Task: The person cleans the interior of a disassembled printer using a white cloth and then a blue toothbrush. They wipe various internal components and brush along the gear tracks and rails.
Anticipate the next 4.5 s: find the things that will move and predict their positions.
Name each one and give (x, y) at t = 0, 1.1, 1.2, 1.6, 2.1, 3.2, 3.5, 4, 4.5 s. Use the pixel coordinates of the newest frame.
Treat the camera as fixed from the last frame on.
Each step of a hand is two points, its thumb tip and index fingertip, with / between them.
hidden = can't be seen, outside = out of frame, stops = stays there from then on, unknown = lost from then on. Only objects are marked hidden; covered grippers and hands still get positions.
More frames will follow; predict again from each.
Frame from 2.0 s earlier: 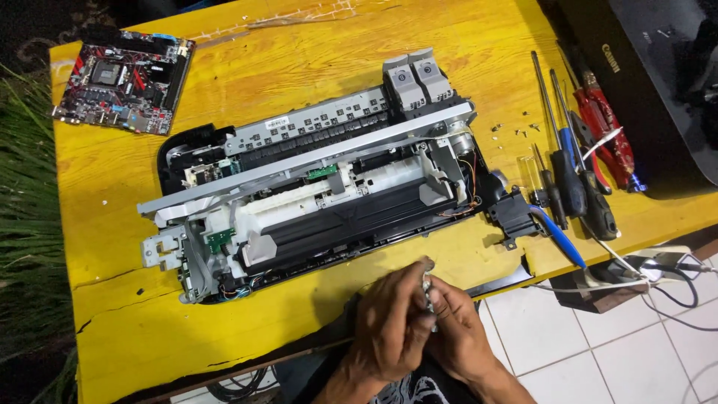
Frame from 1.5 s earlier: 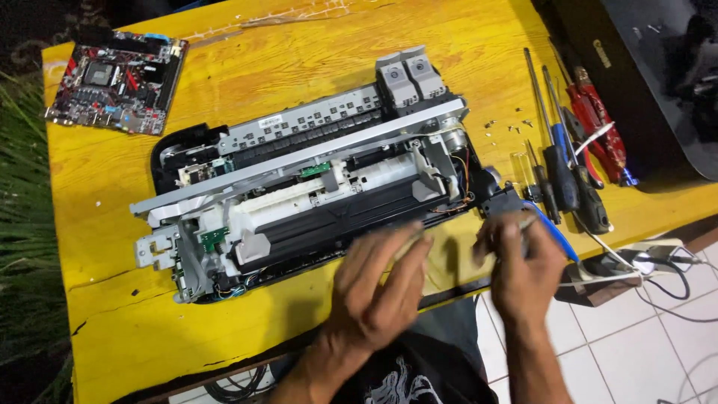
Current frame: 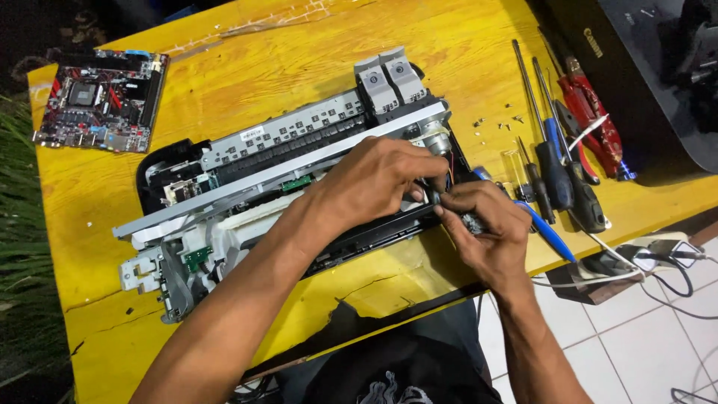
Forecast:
crumpled white cloth: (471, 223) (419, 229) (417, 229) (438, 238) (434, 248) (427, 269) (419, 275) (380, 275) (385, 266)
left hand: (413, 177)/(454, 181) (419, 183)/(455, 173) (424, 187)/(453, 171) (342, 240)/(347, 229) (347, 219)/(345, 229) (345, 236)/(352, 223) (325, 245)/(355, 213) (285, 254)/(309, 262) (292, 252)/(310, 259)
right hand: (432, 204)/(438, 203) (409, 236)/(428, 231) (407, 235)/(429, 230) (428, 235)/(428, 223) (427, 252)/(434, 237) (419, 281)/(429, 263) (414, 286)/(422, 268) (383, 286)/(382, 229) (383, 277)/(382, 235)

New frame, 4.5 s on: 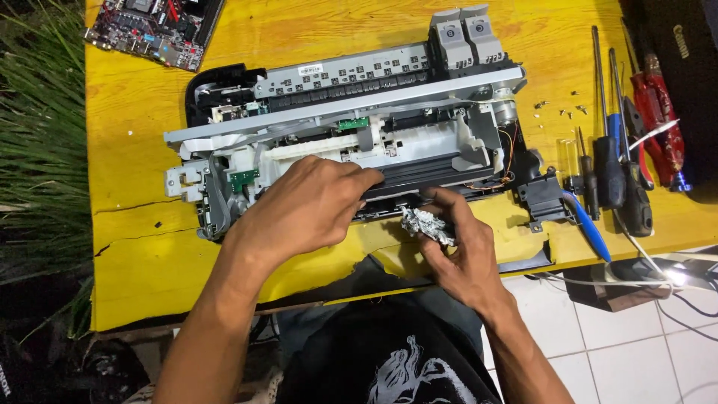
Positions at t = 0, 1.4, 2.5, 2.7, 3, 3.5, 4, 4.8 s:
crumpled white cloth: (426, 226) (410, 246) (174, 225) (179, 221) (209, 231) (188, 218) (204, 221) (172, 195)
disassembled printer: (353, 137) (339, 143) (350, 138) stops
left hand: (339, 193)/(356, 203) (391, 263)/(384, 245) (162, 223)/(158, 219) (188, 215)/(167, 209) (209, 241)/(210, 219) (200, 218)/(184, 203) (209, 219)/(203, 220) (192, 204)/(177, 188)
right hand: (423, 236)/(429, 195) (401, 254)/(400, 235) (411, 225)/(486, 184) (408, 226)/(483, 185) (408, 229)/(482, 185) (412, 234)/(478, 186) stops

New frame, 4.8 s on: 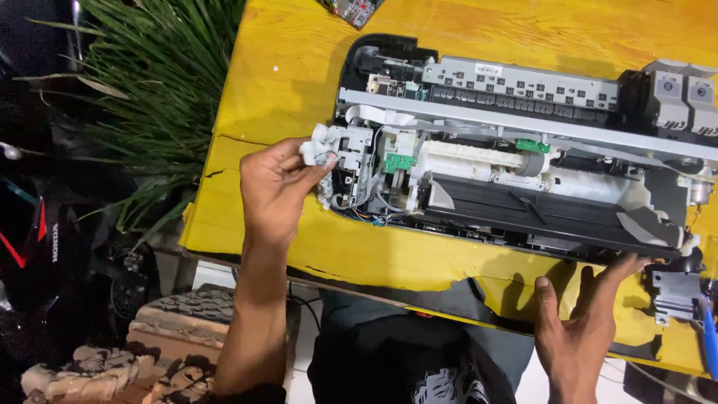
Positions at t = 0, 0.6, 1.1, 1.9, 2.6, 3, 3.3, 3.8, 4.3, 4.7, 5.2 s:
crumpled white cloth: (321, 147) (345, 139) (342, 98) (365, 100) (418, 108) (360, 100) (332, 89) (377, 81) (537, 127) (652, 139) outside
left hand: (336, 163)/(327, 142) (328, 148)/(339, 129) (352, 96)/(349, 80) (355, 98)/(374, 81) (379, 107)/(428, 98) (334, 99)/(375, 87) (319, 102)/(345, 74) (361, 75)/(396, 41) (532, 129)/(540, 120) (655, 149)/(642, 138) (716, 154)/outside
right hand: (544, 275)/(642, 254) (544, 284)/(631, 253) (537, 283)/(624, 252) (533, 288)/(622, 256) (558, 289)/(644, 292) (550, 292)/(624, 292) (556, 291)/(637, 296) (557, 291)/(628, 289) (558, 298)/(623, 296) (554, 302)/(605, 297) (560, 305)/(609, 297)

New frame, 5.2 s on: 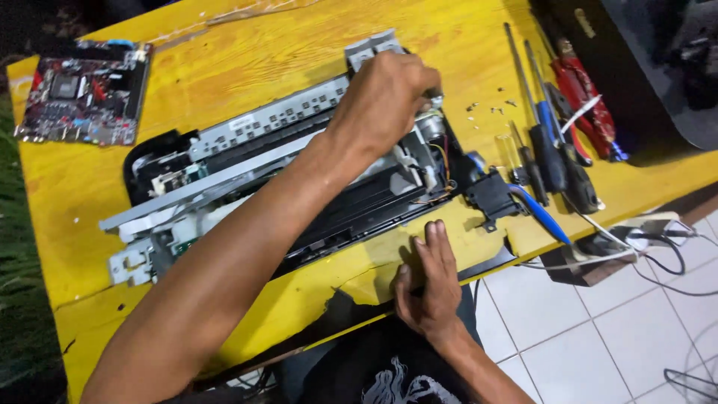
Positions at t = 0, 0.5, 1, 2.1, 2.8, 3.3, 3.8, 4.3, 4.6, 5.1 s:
crumpled white cloth: (432, 103) (365, 114) (225, 165) (212, 175) (65, 178) (354, 115) (298, 138) (301, 124) (364, 86) (267, 155)
left hand: (419, 90)/(434, 96) (353, 122)/(370, 122) (227, 178)/(226, 157) (201, 186)/(205, 171) (59, 185)/(54, 170) (359, 124)/(353, 115) (286, 167)/(288, 137) (289, 137)/(293, 126) (154, 202)/(152, 186) (102, 321)/(92, 313)
right hand: (406, 264)/(420, 240) (405, 266)/(421, 239) (403, 269)/(416, 241) (403, 270)/(418, 242) (414, 266)/(424, 246) (420, 168)/(418, 155) (329, 120)/(331, 113) (316, 131)/(307, 122) (380, 98)/(385, 85) (295, 169)/(266, 164)

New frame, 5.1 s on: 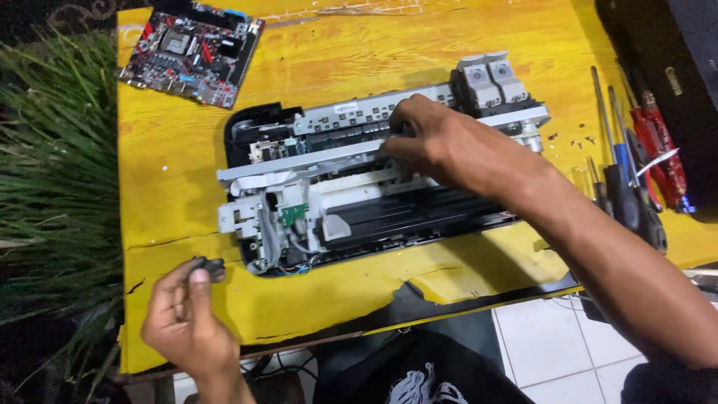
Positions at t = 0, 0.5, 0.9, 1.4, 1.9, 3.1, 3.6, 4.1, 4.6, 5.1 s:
crumpled white cloth: (393, 146) (436, 140) (471, 135) (312, 163) (417, 163) hidden hidden (496, 213) (472, 212) (461, 249)
disassembled printer: (387, 169) (387, 169) (387, 169) (387, 169) (387, 169) (384, 167) (386, 166) (380, 165) (375, 164) (371, 165)
left hand: (201, 270)/(192, 261) (209, 268)/(206, 263) (212, 264)/(203, 258) (223, 266)/(220, 259) (231, 267)/(225, 255) (399, 205)/(408, 208) (397, 209)/(408, 211) (398, 204)/(410, 210) (394, 203)/(409, 210) (397, 208)/(401, 204)
right hand: (414, 163)/(391, 154) (516, 74)/(502, 75) (484, 130)/(461, 121) (306, 156)/(302, 159) (404, 144)/(396, 133) (454, 183)/(459, 202) (488, 193)/(448, 192) (488, 200)/(480, 216) (513, 196)/(475, 191) (464, 269)/(464, 251)

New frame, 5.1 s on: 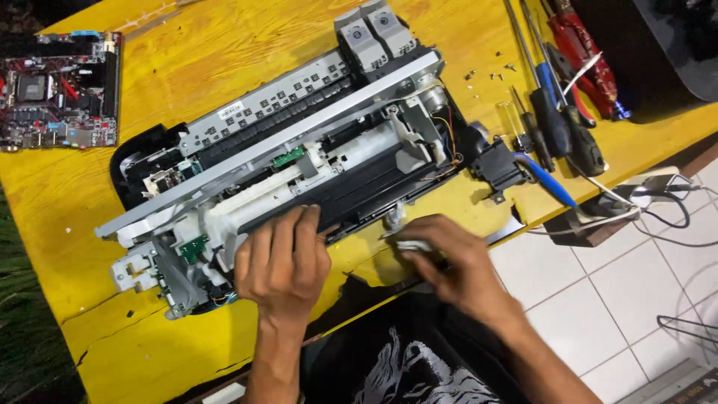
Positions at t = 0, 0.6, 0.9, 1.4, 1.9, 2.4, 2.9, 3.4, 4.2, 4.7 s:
crumpled white cloth: (402, 230) (394, 202) stops
disassembled printer: (286, 168) (295, 146) (292, 143) (285, 128) (285, 113) (278, 109) (281, 111) (280, 101) (299, 55) (297, 58)
blue toothbrush: (541, 177) (541, 177) (541, 177) (535, 176) (537, 160) (482, 175) (441, 176) (362, 267) (213, 267) (288, 219)
left hand: (304, 217)/(312, 209) (351, 191)/(308, 186) (351, 182)/(302, 195) (331, 123)/(259, 136) (328, 92)/(252, 112) (323, 91)/(254, 90) (335, 96)/(262, 111) (331, 76)/(257, 108) outside outside
right hand: (400, 254)/(395, 237) (395, 241)/(383, 222) (533, 211)/(535, 192) (557, 195)/(567, 172) (563, 190)/(563, 157) (515, 199)/(492, 159) (476, 206)/(449, 166) (448, 267)/(416, 234) (292, 273)/(264, 242) (342, 243)/(335, 213)

